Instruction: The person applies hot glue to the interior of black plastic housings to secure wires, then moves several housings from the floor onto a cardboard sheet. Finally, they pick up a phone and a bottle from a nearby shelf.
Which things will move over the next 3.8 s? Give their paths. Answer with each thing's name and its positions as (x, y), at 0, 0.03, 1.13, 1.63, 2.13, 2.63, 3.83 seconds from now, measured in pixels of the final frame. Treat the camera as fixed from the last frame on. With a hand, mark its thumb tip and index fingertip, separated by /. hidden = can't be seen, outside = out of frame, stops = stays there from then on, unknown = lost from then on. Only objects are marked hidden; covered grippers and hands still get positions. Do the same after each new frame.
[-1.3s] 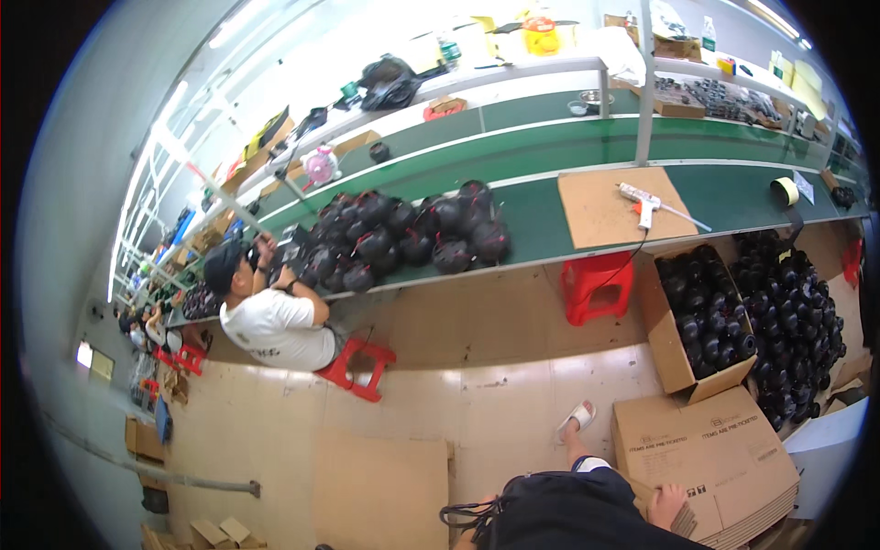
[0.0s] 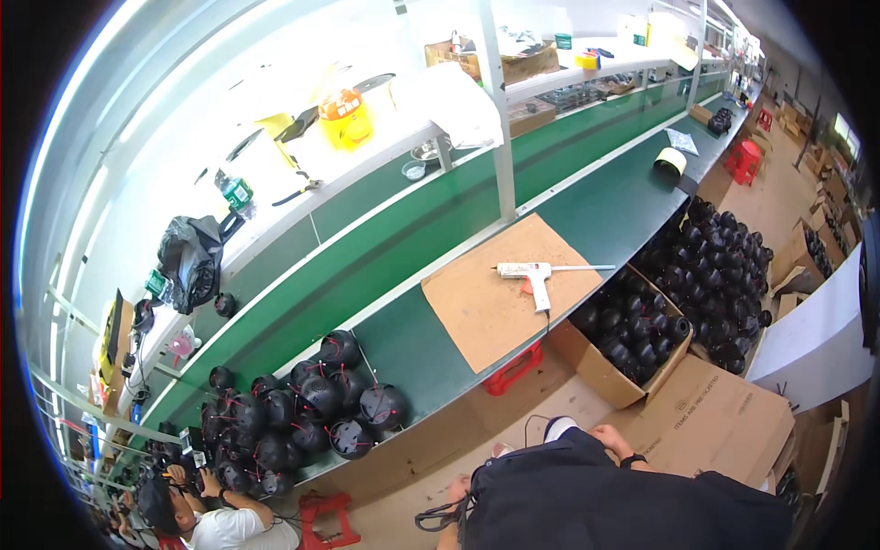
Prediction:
black smartphone: hidden hidden (286, 136) (292, 130) (297, 130) (299, 132) (340, 92)
orange juice bottle: (345, 117) (345, 117) (345, 117) (345, 117) (345, 117) (345, 117) (397, 159)
left hand: (469, 479)/(466, 476) (468, 478)/(465, 475) (283, 140)/(262, 134) (299, 140)/(277, 140) (310, 139)/(289, 143) (312, 143)/(292, 147) (383, 145)/(366, 128)
right hand: (588, 434)/(588, 438) (586, 429)/(586, 433) (595, 351)/(590, 353) (600, 384)/(597, 389) (576, 352)/(576, 356) (582, 372)/(585, 378) (583, 315)/(578, 316)

